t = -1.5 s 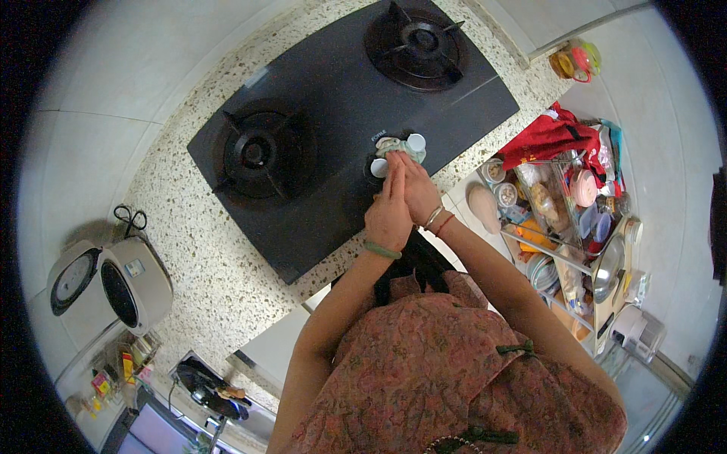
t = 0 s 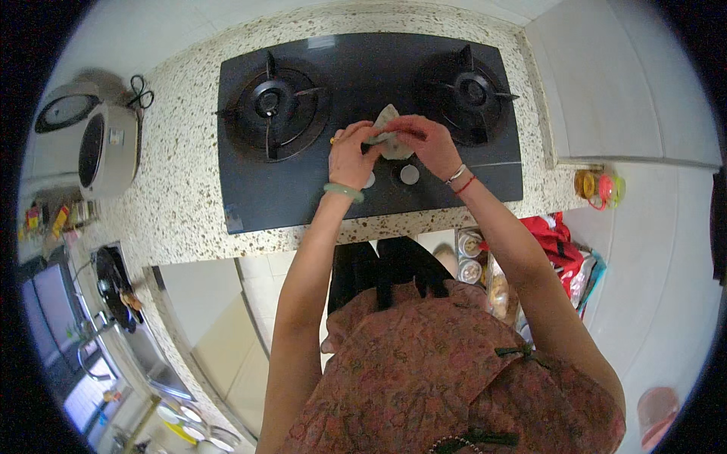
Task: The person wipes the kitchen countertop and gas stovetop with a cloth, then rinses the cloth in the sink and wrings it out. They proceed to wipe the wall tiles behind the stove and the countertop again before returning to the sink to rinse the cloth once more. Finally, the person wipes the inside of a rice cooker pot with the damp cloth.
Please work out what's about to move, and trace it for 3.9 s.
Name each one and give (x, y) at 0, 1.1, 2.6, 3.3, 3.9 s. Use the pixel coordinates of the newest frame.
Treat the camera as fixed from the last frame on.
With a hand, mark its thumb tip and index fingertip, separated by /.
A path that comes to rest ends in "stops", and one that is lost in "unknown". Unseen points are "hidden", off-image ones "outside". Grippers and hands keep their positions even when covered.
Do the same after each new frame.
pale green cleaning cloth: (390, 135) (379, 132) (372, 52) (373, 53) (388, 108)
left hand: (376, 146)/(375, 122) (375, 164)/(372, 146) (367, 70)/(363, 55) (369, 75)/(370, 59) (379, 148)/(392, 128)
right hand: (397, 137)/(392, 119) (391, 169)/(383, 152) (373, 77)/(365, 58) (376, 86)/(374, 62) (399, 146)/(396, 133)

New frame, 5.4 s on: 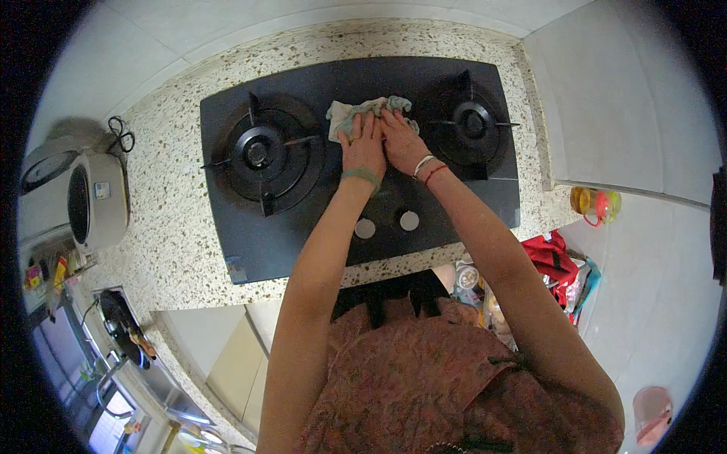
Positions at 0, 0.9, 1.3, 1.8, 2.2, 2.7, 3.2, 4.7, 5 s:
pale green cleaning cloth: (368, 115) (357, 101) (384, 80) (425, 61) (447, 62) (476, 77) (501, 109) (434, 192) (434, 191)
left hand: (376, 146)/(377, 119) (409, 98)/(376, 92) (440, 72)/(410, 71) (470, 67)/(448, 68) (486, 77)/(476, 77) (511, 103)/(502, 105) (523, 143)/(514, 139) (438, 227)/(427, 212) (429, 224)/(425, 203)
right hand: (386, 139)/(380, 119) (386, 89)/(381, 89) (416, 72)/(410, 70) (457, 69)/(449, 64) (482, 80)/(475, 73) (506, 106)/(504, 99) (501, 154)/(507, 140) (432, 237)/(432, 224) (434, 240)/(430, 222)

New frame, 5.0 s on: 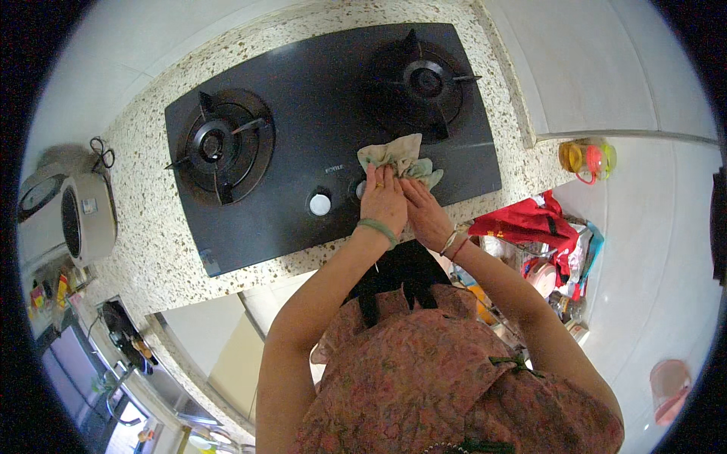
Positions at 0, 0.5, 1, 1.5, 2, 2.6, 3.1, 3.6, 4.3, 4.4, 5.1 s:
pale green cleaning cloth: (398, 160) (376, 136) (358, 114) (333, 73) (321, 53) (337, 149) (415, 169) (417, 165) (367, 110) (384, 119) (364, 114)
left hand: (396, 195)/(391, 174) (371, 170)/(367, 148) (346, 143)/(350, 121) (324, 93)/(326, 75) (316, 74)/(311, 63) (363, 176)/(351, 169) (442, 198)/(428, 182) (424, 206)/(416, 183) (379, 138)/(373, 104) (395, 153)/(393, 120) (391, 144)/(388, 113)
right hand: (406, 212)/(398, 194) (388, 182)/(376, 162) (362, 157)/(353, 135) (327, 107)/(323, 82) (319, 84)/(312, 72) (373, 172)/(358, 168) (447, 199)/(436, 189) (438, 193)/(425, 186) (389, 127)/(378, 108) (408, 141)/(395, 125) (399, 132)/(391, 114)

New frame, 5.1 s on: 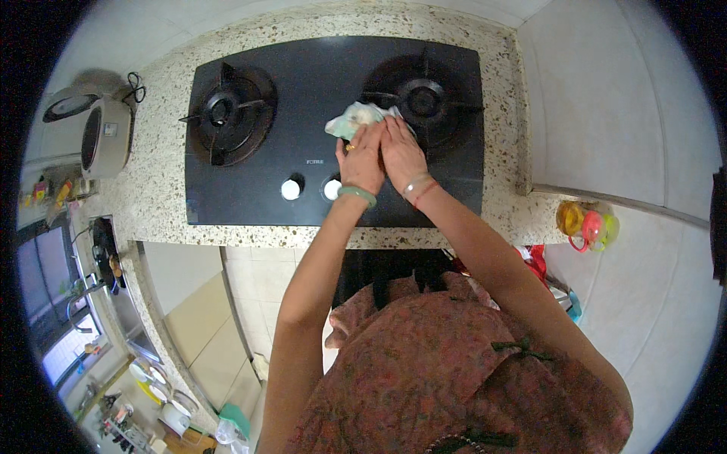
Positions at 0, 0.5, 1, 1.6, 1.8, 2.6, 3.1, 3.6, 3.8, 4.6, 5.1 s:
pale green cleaning cloth: (359, 119) (378, 137) (389, 121) (378, 63) (343, 85) (366, 165) (459, 132) (433, 184) (464, 165) (444, 185) (481, 123)
left hand: (377, 155)/(381, 124) (379, 148)/(375, 124) (370, 133)/(384, 111) (360, 79)/(384, 68) (326, 96)/(342, 88) (372, 197)/(372, 181) (463, 183)/(463, 150) (444, 240)/(447, 205) (454, 210)/(463, 177) (443, 219)/(450, 196) (521, 151)/(508, 120)
right hand: (388, 145)/(385, 126) (391, 148)/(384, 131) (400, 124)/(396, 111) (385, 76)/(391, 71) (344, 93)/(348, 92) (384, 197)/(377, 182) (475, 156)/(471, 143) (447, 199)/(439, 187) (466, 186)/(468, 165) (448, 216)/(445, 198) (477, 135)/(483, 117)

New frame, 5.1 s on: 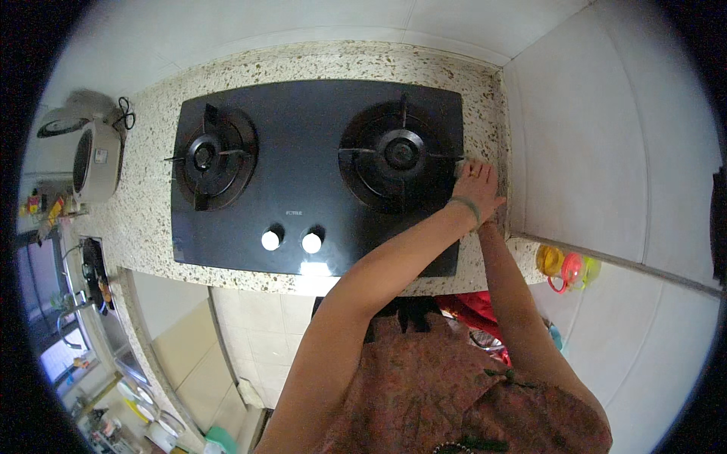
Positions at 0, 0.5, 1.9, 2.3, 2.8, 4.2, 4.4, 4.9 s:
pale green cleaning cloth: (463, 169) (419, 90) (249, 92) (221, 108) (196, 119) (296, 138) (301, 140) outside
left hand: (502, 199)/(490, 166) (475, 101)/(453, 75) (265, 71)/(265, 68) (215, 73)/(222, 68) (172, 123)/(183, 115) (305, 170)/(293, 144) (312, 170)/(300, 148) (247, 24)/(250, 9)
right hand: (459, 181)/(466, 162) (442, 95)/(445, 80) (255, 82)/(257, 78) (221, 93)/(224, 84) (186, 140)/(191, 134) (317, 168)/(306, 151) (309, 178)/(291, 150) outside

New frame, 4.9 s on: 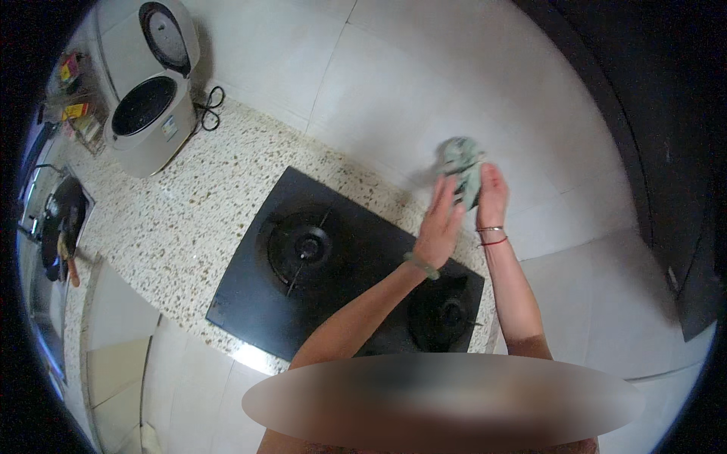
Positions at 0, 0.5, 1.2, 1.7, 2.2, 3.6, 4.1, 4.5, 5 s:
pale green cleaning cloth: (460, 168) (472, 94) (481, 90) (510, 22) (370, 17) (357, 135) (477, 143) (420, 47) (315, 97)
left hand: (462, 207)/(451, 181) (478, 150)/(461, 104) (512, 141)/(510, 97) (517, 80)/(525, 47) (418, 59)/(390, 18) (381, 149)/(351, 133) (487, 177)/(485, 150) (429, 96)/(423, 62) (358, 115)/(331, 98)
right hand: (482, 168)/(475, 165) (441, 118)/(459, 96) (467, 116)/(475, 86) (460, 79)/(471, 50) (370, 55)/(370, 27) (363, 161)/(350, 142) (457, 177)/(463, 155) (389, 104)/(389, 80) (349, 116)/(328, 106)

